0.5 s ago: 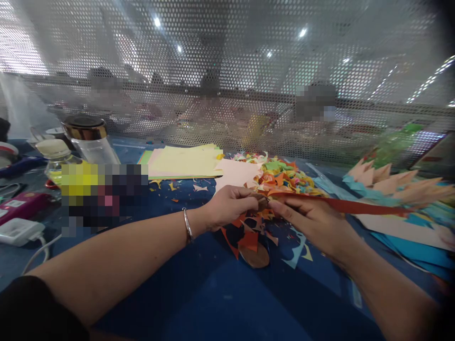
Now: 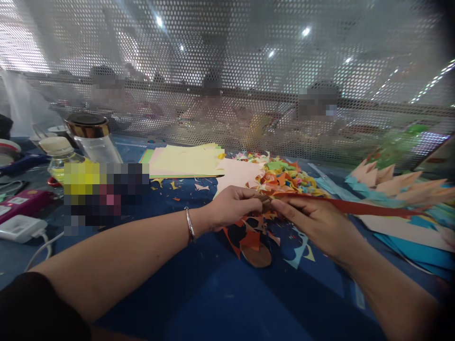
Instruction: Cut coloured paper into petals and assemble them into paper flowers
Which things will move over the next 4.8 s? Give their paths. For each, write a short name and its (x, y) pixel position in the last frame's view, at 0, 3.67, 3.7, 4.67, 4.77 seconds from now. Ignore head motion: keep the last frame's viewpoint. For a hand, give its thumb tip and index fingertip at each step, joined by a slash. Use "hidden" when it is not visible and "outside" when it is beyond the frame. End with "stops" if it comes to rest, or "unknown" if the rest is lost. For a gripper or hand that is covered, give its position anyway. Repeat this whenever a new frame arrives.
large orange paper sheet: (343, 205) (303, 193) stops
pale pink paper petal: (256, 255) (256, 255) (256, 255) (261, 234) (261, 217)
left hand: (265, 211)/(259, 214) (257, 223)/(265, 219) (260, 231)/(267, 227) (259, 234)/(263, 231) (261, 217)/(259, 213)

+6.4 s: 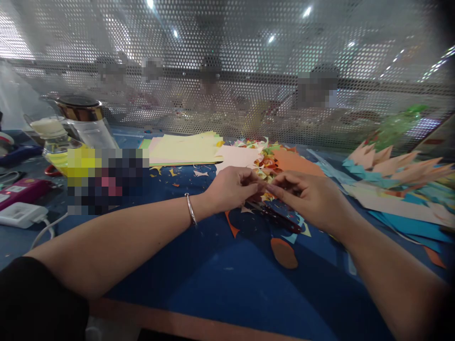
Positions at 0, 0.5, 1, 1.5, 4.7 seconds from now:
pale pink paper petal: (262, 185) (264, 183) (267, 183) (269, 182) (253, 203)
left hand: (265, 188)/(261, 191) (268, 188)/(264, 188) (273, 191)/(268, 186) (271, 185)/(258, 178) unknown
right hand: (263, 186)/(270, 194) (263, 190)/(269, 196) (269, 193)/(274, 196) (272, 190)/(274, 192) (258, 207)/(266, 210)

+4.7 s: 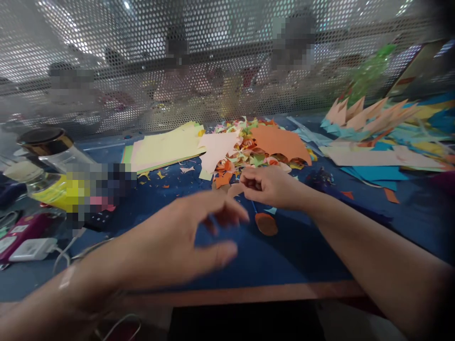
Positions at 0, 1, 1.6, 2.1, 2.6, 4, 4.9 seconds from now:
pale pink paper petal: (236, 189) (226, 190) (229, 187) (230, 187) (229, 188) (233, 196) hidden
right hand: (241, 192)/(249, 193) (240, 194)/(238, 194) (237, 190)/(237, 194) (236, 190)/(243, 193) (234, 189)/(242, 192) (238, 191)/(244, 196) (257, 178)/(262, 182)

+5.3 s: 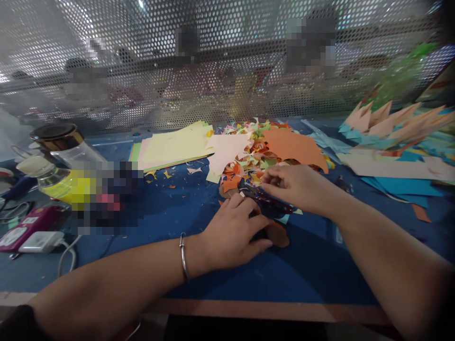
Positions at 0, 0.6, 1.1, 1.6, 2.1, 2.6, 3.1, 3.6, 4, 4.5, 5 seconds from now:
orange paper petal: (278, 235) (280, 235) (230, 181) (236, 178) (241, 175) (240, 180) (243, 180) (246, 178) stops
left hand: (273, 244)/(269, 226) (281, 238)/(267, 223) (234, 183)/(230, 178) (220, 163)/(213, 173) (239, 173)/(238, 168) (240, 178)/(232, 177) (244, 179)/(247, 176) (260, 184)/(249, 174) (257, 183)/(241, 173) (253, 176)/(238, 169) (251, 180)/(239, 167)
right hand: (261, 186)/(267, 191) (258, 188)/(264, 193) (259, 182)/(265, 187) (258, 183)/(266, 189) (252, 186)/(250, 181) (252, 185)/(249, 187) (254, 183)/(260, 189) (255, 181)/(260, 186) (253, 181)/(258, 185) (253, 182)/(259, 186) (252, 182)/(255, 183)

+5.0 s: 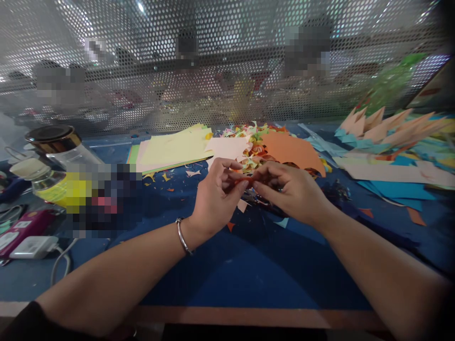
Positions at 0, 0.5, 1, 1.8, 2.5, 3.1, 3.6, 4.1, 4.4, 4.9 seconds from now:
orange paper petal: (245, 180) (245, 184) (248, 182) (251, 183) (245, 186) (248, 187) (239, 180) (245, 190) stops
left hand: (250, 183)/(238, 171) (247, 191)/(242, 172) (241, 191)/(236, 173) (252, 191)/(250, 186) (238, 182)/(243, 182) (255, 179)/(250, 180) (247, 178)/(239, 182) (250, 182)/(249, 189) (253, 183)/(251, 193) (249, 192)/(251, 193)
right hand: (251, 185)/(254, 186) (252, 190)/(257, 192) (255, 192)/(263, 192) (258, 190)/(261, 193) (257, 182)/(256, 185) (250, 186)/(255, 192) (253, 188)/(251, 187) (252, 186)/(255, 191) stops

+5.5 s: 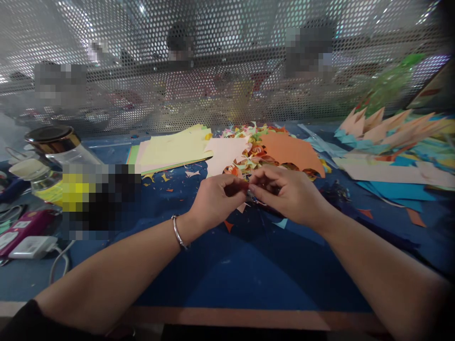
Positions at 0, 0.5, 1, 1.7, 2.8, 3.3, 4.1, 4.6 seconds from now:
smartphone with charging cable: (107, 201) (107, 201) (107, 201) (119, 188) (133, 201) (135, 203) (114, 201) (114, 205)
left hand: (243, 196)/(248, 194) (259, 191)/(248, 197) (219, 207)/(223, 208) (126, 196)/(114, 176) (140, 206)/(133, 187) (145, 206)/(132, 183) (113, 185)/(131, 189) (108, 190)/(130, 189)

